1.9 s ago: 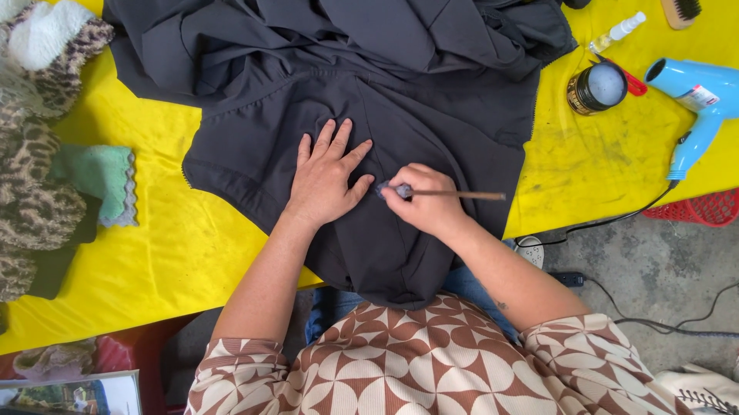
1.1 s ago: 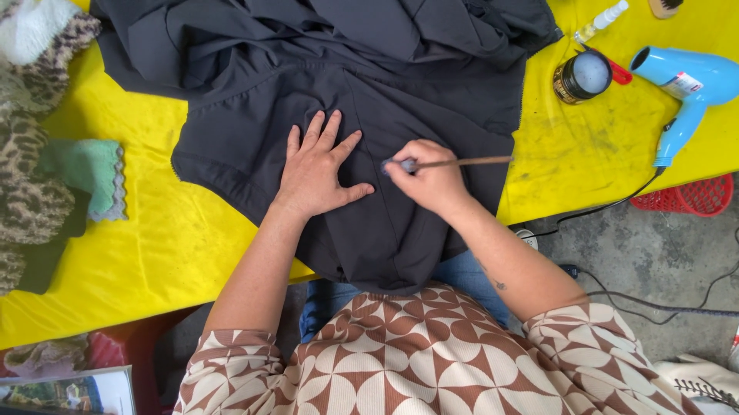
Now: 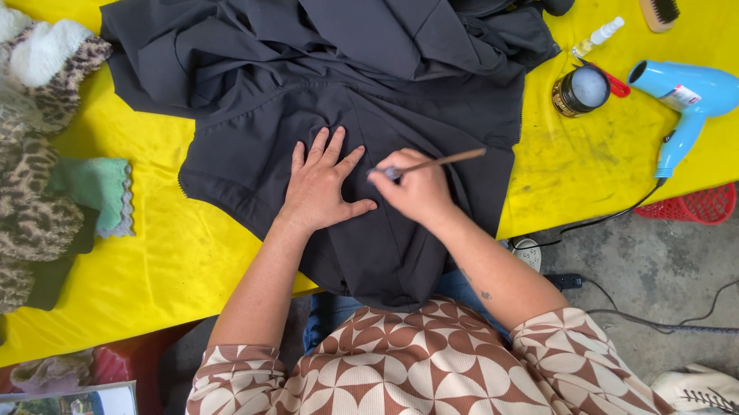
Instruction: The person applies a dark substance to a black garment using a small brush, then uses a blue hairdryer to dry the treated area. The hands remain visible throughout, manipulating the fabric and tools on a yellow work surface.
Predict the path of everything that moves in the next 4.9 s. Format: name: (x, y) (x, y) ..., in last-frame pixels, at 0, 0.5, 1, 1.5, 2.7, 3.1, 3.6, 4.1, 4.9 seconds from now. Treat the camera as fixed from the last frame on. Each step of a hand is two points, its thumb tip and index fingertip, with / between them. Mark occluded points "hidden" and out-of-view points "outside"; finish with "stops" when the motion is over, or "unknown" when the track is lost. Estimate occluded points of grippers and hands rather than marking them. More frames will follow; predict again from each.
wooden stick brush with cloth tip: (427, 165) (424, 157) (423, 148) (415, 149) (411, 147) (401, 156) (409, 170) (421, 187) (449, 170)
right hand: (373, 174)/(378, 168) (371, 170)/(377, 163) (368, 164)/(372, 157) (364, 159)/(369, 156) (373, 151)/(379, 149) (364, 162)/(371, 157) (368, 169)/(373, 168) (368, 182)/(377, 176) (395, 172)/(399, 167)

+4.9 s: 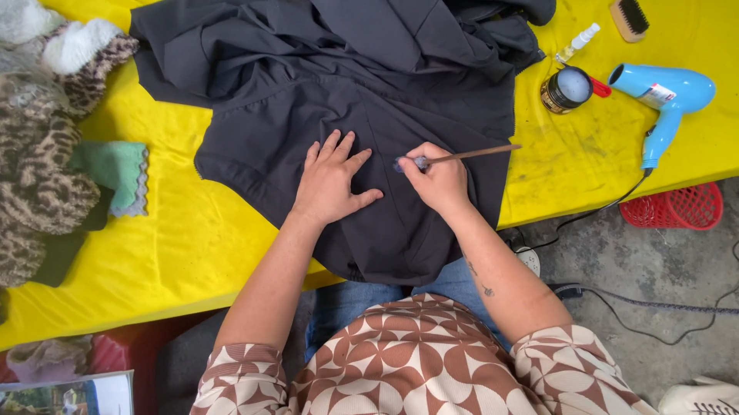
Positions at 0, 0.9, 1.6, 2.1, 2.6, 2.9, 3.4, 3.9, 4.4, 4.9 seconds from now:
wooden stick brush with cloth tip: (453, 157) (427, 205) (441, 177) (433, 164) (440, 161) (433, 155) (430, 165) (433, 163) (434, 166) (426, 173)
left hand: (378, 196)/(369, 153) (388, 223)/(376, 183) (390, 221)/(377, 181) (391, 221)/(374, 177) (392, 223)/(373, 180) (391, 223)/(373, 181) (392, 225)/(375, 183) (392, 227)/(376, 184) (384, 226)/(369, 184) (373, 222)/(360, 182)
right hand: (404, 160)/(408, 155) (384, 198)/(391, 194) (392, 172)/(398, 170) (388, 164)/(392, 164) (387, 165)/(392, 162) (388, 157)/(395, 154) (381, 167)/(388, 164) (382, 169)/(389, 165) (377, 165)/(384, 162) (370, 163)/(378, 158)

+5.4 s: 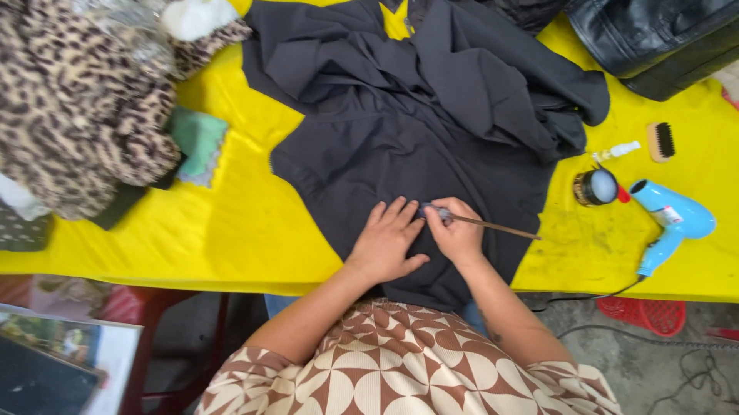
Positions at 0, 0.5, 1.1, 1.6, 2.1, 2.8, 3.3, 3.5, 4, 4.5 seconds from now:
wooden stick brush with cloth tip: (476, 221) (499, 208) (494, 188) (494, 262) (499, 261) (458, 277) (463, 259) (473, 221) (473, 243) (472, 249)
black fabric jacket: (421, 133) (421, 133) (415, 154) (413, 167) (418, 164) stops
left hand: (424, 260)/(421, 220) (419, 249)/(415, 211) (432, 197)/(420, 160) (425, 198)/(419, 160) (423, 289)/(417, 231) (421, 290)/(412, 229) (430, 284)/(410, 226) (426, 275)/(410, 225) (425, 276)/(419, 232) (427, 274)/(420, 232)
right hand: (426, 208)/(434, 203) (439, 192)/(441, 187) (441, 167)/(446, 162) (438, 242)/(436, 240) (435, 251)/(441, 245) (417, 256)/(421, 252) (418, 247)/(425, 242) (428, 218)/(438, 213) (433, 236)/(440, 233) (434, 251)/(437, 251)

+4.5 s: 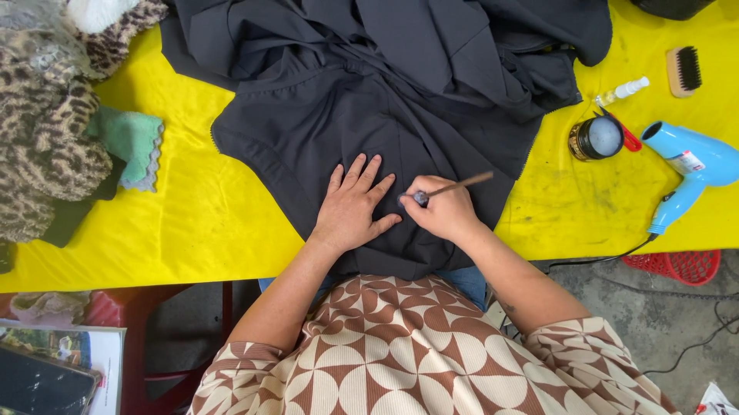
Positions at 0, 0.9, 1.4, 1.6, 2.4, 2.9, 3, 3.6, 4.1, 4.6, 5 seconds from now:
wooden stick brush with cloth tip: (446, 189) (446, 210) (446, 225) (458, 189) (449, 227) (450, 216) (452, 212) (450, 197) (527, 213) (520, 168) (500, 195)
left hand: (399, 220)/(391, 177) (395, 215)/(392, 178) (392, 217)/(393, 178) (391, 217)/(393, 178) (391, 216)/(394, 177) (392, 213)/(394, 176) (392, 214)/(394, 177) (392, 215)/(395, 177) (352, 194)/(326, 157) (410, 164)/(393, 129) (387, 124)/(383, 119)
right hand: (404, 196)/(409, 196) (407, 201)/(411, 204) (406, 215)/(408, 219) (407, 207)/(409, 205) (402, 212)/(408, 210) (405, 214)/(407, 205) (408, 210)/(410, 201) (405, 193)/(411, 182) (472, 186)/(479, 177) (463, 144)/(472, 137) (430, 176)/(442, 167)

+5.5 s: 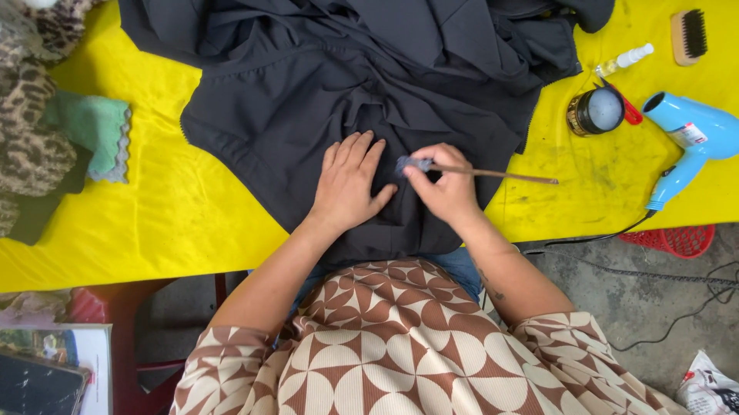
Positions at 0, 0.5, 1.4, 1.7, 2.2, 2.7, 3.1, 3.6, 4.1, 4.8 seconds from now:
wooden stick brush with cloth tip: (473, 172) (498, 134) (498, 117) (501, 113) (620, 169) (545, 121) stops
blue hair dryer: (696, 139) (696, 139) (696, 139) (696, 139) (696, 139) (696, 139) (691, 119) (737, 126) (513, 76) (477, 143)
black fabric jacket: (367, 83) (362, 63) (362, 63) (362, 63) (362, 63) (362, 63) (366, 44) (351, 59) (363, 62) (370, 63)
left hand: (391, 189)/(381, 143) (387, 209)/(380, 156) (394, 199)/(387, 155) (390, 197)/(384, 155) (391, 196)/(384, 156) (383, 184)/(383, 164) (381, 188)/(384, 188) (378, 232)/(379, 221) (370, 140)/(356, 105) (391, 194)/(372, 138)
right hand: (406, 167)/(413, 157) (452, 143)/(455, 150) (607, 131)/(611, 132) (504, 99)/(512, 100) (602, 158)/(600, 155) (600, 152)/(643, 128) (650, 148)/(695, 153) (695, 160)/(692, 165) (504, 149)/(513, 116) (506, 191)/(496, 162)

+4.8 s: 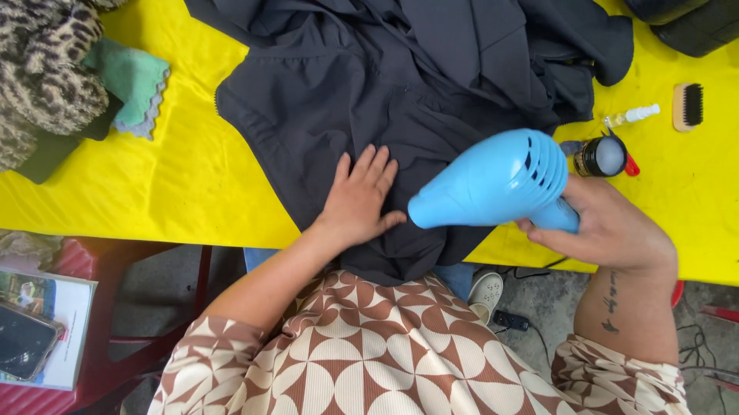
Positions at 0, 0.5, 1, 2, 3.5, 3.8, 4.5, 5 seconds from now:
blue hair dryer: (502, 184) (531, 143) (538, 110) (498, 134) (478, 193) (510, 205) (508, 134) (488, 159)
left hand: (406, 217)/(396, 161) (416, 239)/(416, 196) (419, 182)/(398, 125) (425, 224)/(416, 172) (393, 200)/(393, 166) (410, 224)/(406, 175) (387, 233)/(359, 166) (385, 226)/(362, 171)
right hand: (523, 232)/(516, 204) (536, 191)/(552, 145) (528, 173)/(549, 143) (509, 178)/(521, 159) (501, 225)/(500, 203) (530, 227)/(526, 210) (516, 176)/(535, 150) (503, 196)/(505, 175)

